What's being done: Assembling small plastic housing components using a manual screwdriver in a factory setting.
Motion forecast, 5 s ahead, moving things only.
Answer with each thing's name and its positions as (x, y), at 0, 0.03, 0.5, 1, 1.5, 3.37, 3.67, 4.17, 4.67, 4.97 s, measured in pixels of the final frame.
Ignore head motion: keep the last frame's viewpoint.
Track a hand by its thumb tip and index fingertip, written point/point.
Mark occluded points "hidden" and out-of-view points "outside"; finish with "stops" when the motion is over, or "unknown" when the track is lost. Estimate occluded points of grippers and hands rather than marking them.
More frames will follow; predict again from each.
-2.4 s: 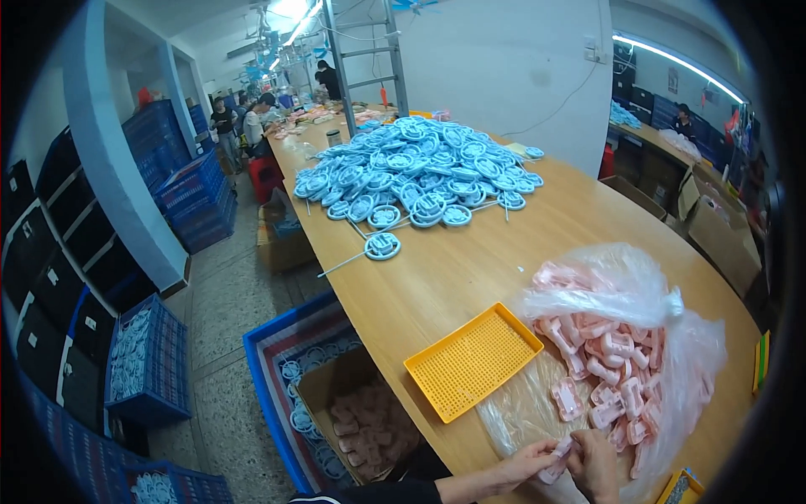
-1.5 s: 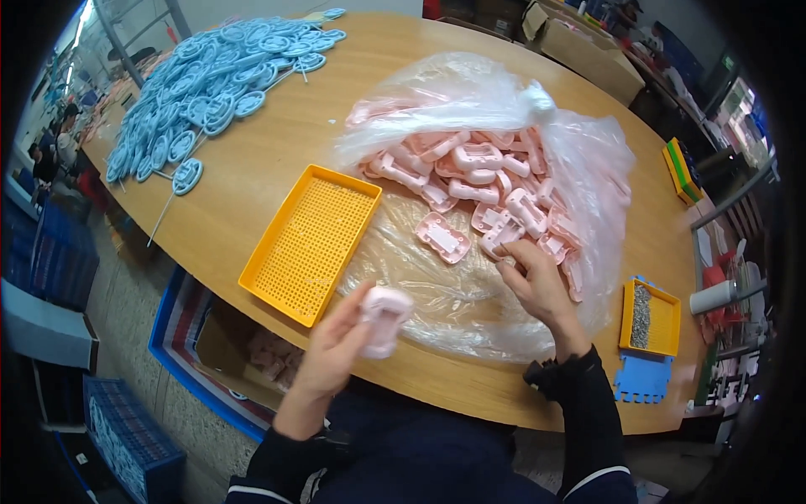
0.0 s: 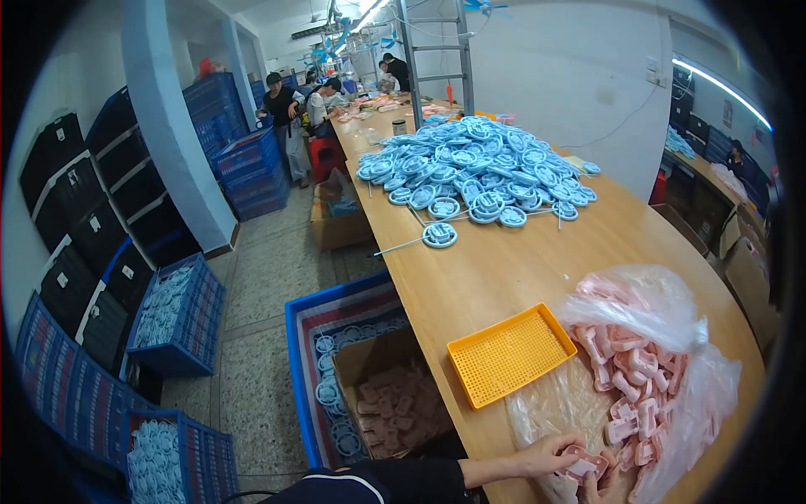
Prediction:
left hand: (577, 456)/(582, 448) (577, 458)/(581, 449) (576, 463)/(585, 454) (574, 471)/(585, 457) (567, 462)/(579, 450) (588, 456)/(591, 455) (587, 457)/(592, 456) (586, 460)/(593, 457) (591, 454)/(595, 454) (584, 436)/(592, 449)
right hand: (588, 472)/(598, 456) (588, 473)/(598, 457) (595, 476)/(609, 459) (594, 480)/(610, 461) (589, 473)/(601, 455) (601, 473)/(613, 457) (601, 473)/(614, 457) (602, 473)/(616, 456) (603, 472)/(616, 456) (576, 481)/(597, 462)

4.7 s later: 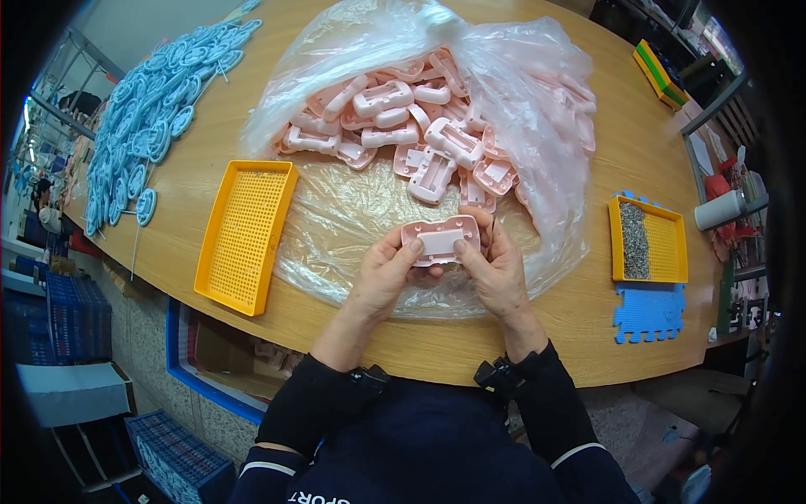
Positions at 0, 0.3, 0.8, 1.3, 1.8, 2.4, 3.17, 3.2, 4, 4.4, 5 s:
pink plastic housing: (440, 241) (419, 249) (401, 258) (400, 265) (408, 268) (397, 266) (406, 275) (406, 275) (404, 278) (411, 280) (405, 285)
small thin screwdriver: (492, 227) hidden hidden hidden hidden hidden hidden hidden (433, 250) (422, 255) (438, 254)
left hand: (419, 239)/(433, 229) (388, 230)/(423, 228) (382, 243)/(408, 234) (385, 253)/(388, 221) (402, 260)/(395, 224) (380, 253)/(384, 223) (396, 267)/(397, 233) (397, 268)/(397, 233) (389, 265)/(407, 238) (404, 273)/(405, 236) (396, 267)/(412, 250)
right hand: (459, 244)/(459, 212) (436, 280)/(426, 248) (442, 267)/(434, 239) (436, 273)/(425, 252) (432, 267)/(418, 235) (465, 247)/(454, 228) (424, 269)/(409, 247) (423, 270)/(409, 248) (435, 262)/(426, 247) (423, 263)/(425, 253) (426, 273)/(431, 268)

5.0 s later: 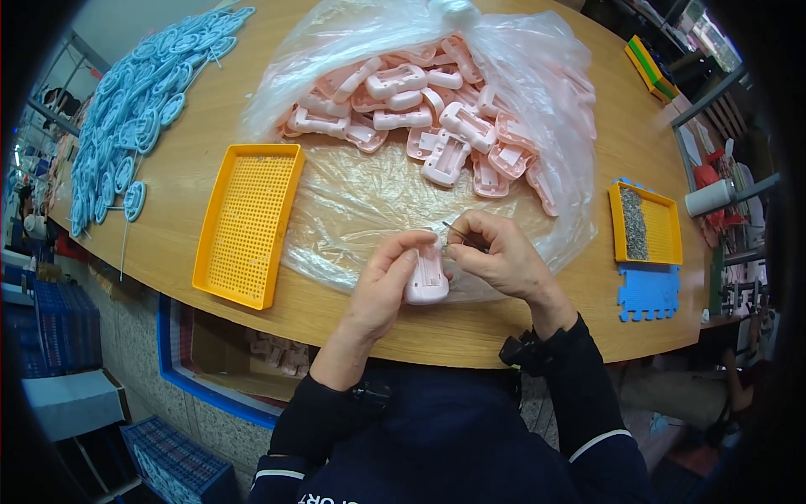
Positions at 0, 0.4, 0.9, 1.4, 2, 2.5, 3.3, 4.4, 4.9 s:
pink plastic housing: (426, 268) (423, 263) (414, 254) (426, 268) (434, 270) (422, 265) (429, 265) (384, 275) (419, 248)
small thin screwdriver: (462, 236) (450, 248) (453, 241) (466, 236) (437, 245) (446, 237) (444, 247) (467, 230) (463, 240)
small metal spring contact: (443, 249) (440, 252) (428, 244) (445, 247) hidden hidden hidden hidden (441, 258)
left hand: (418, 251)/(431, 233) (436, 256)/(435, 255) (416, 242)/(419, 237) (423, 267)/(402, 211) (429, 271)/(419, 221) (414, 258)/(414, 218) (422, 264)/(438, 246) (368, 268)/(381, 238) (435, 266)/(439, 255)
right hand: (450, 255)/(454, 250) (449, 262)/(452, 252) (434, 253)/(436, 246) (458, 248)/(459, 242) (452, 253)/(457, 246) (444, 245)/(448, 237) (450, 252)/(442, 227) (468, 236)/(467, 227) (447, 264)/(449, 254)

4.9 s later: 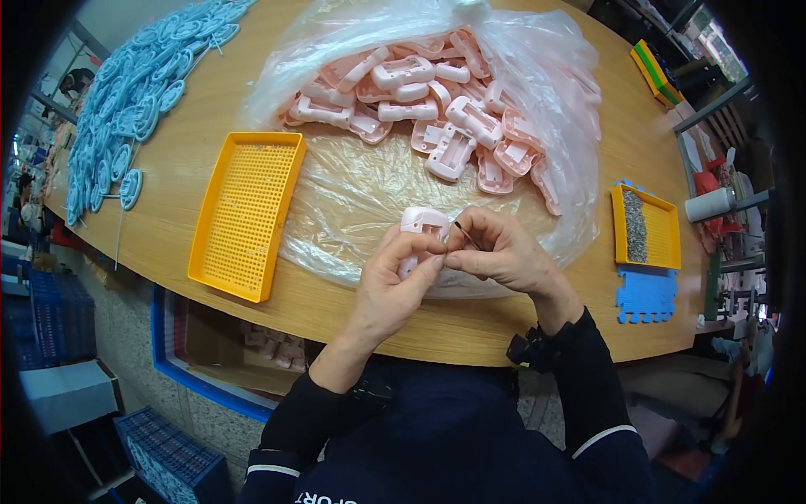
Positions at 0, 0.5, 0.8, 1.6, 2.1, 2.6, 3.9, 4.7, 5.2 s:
pink plastic housing: (422, 242) (421, 245) (420, 248) (430, 261) (426, 253) (441, 252) (410, 267) (411, 268) (401, 264)
small thin screwdriver: (467, 236) (468, 231) (463, 232) (446, 232) (424, 228) hidden (415, 234) (416, 242) (415, 258)
left hand: (438, 261)/(443, 250) (433, 254)/(433, 256) (426, 260)/(432, 251) (427, 264)/(410, 218) (424, 260)/(410, 214) (444, 256)/(428, 213) (392, 269)/(391, 221) (391, 265)/(395, 223) (379, 261)/(389, 220)
right hand: (451, 260)/(453, 249) (448, 251)/(445, 253) (451, 255)/(446, 252) (449, 242)/(453, 231) (439, 237)/(446, 229) (452, 237)/(457, 231) (424, 243)/(427, 233) (426, 250)/(431, 239) (428, 259)/(423, 243)

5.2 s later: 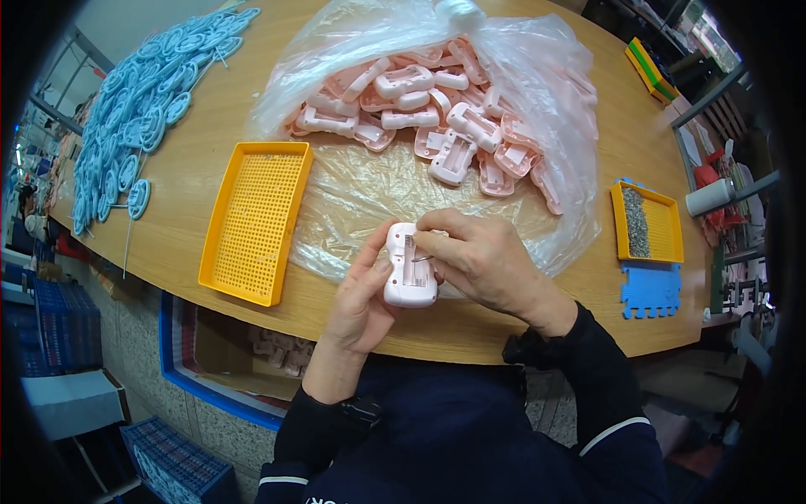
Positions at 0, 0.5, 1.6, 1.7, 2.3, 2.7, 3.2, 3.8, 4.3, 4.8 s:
pink plastic housing: (411, 265) (412, 260) (411, 256) (411, 256) (415, 261) (418, 262) (417, 262) (419, 260) (410, 277) (300, 369)
small thin screwdriver: (424, 257) hidden hidden hidden hidden (437, 213) (433, 214) hidden hidden hidden
left hand: (389, 261)/(397, 222) (390, 254)/(396, 220) (397, 256)/(401, 221) (398, 256)/(402, 221) (400, 257)/(409, 224) (407, 264)/(407, 220) (404, 265)/(411, 221) (402, 264)/(411, 235) (395, 281)/(404, 249) (267, 374)/(260, 351)
right hand: (436, 258)/(431, 242) (443, 258)/(423, 231) (439, 247)/(430, 224) (439, 247)/(430, 224) (448, 248)/(436, 222) (427, 238)/(422, 222) (428, 241)/(417, 224) (433, 241)/(425, 218) (425, 259)/(418, 231) (456, 177)/(467, 145)

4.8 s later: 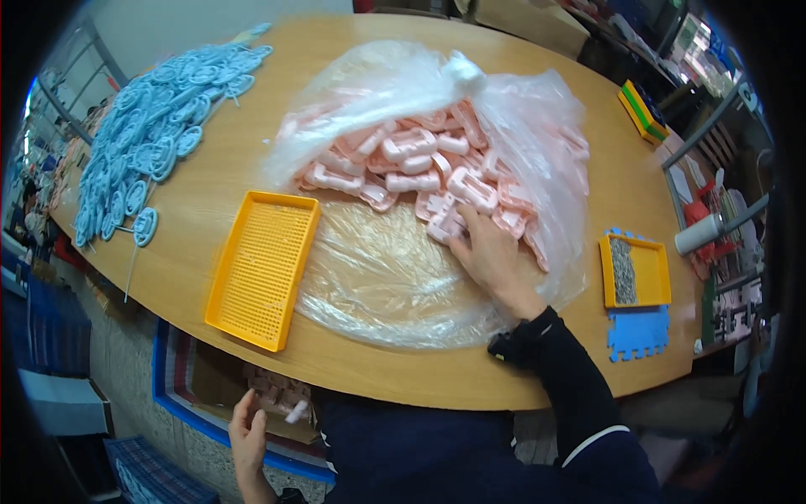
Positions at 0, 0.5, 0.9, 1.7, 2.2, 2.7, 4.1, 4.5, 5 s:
small thin screwdriver: hidden hidden hidden hidden (540, 331) (563, 335) stops
left hand: (265, 413)/(259, 392) (356, 381)/(356, 360) (340, 355)/(343, 342) (357, 383)/(364, 366) (377, 405)/(372, 367) (511, 325)/(473, 293) (436, 437)/(446, 409) (481, 438)/(479, 433) (478, 449)/(502, 425)
right hand: (450, 239)/(460, 210) (517, 287)/(510, 272) (535, 314)/(530, 302) (524, 330)/(542, 305) (526, 335)/(559, 309) (544, 362)/(472, 350) (421, 402)/(399, 379) (416, 397)/(398, 405) (437, 357)/(431, 370)

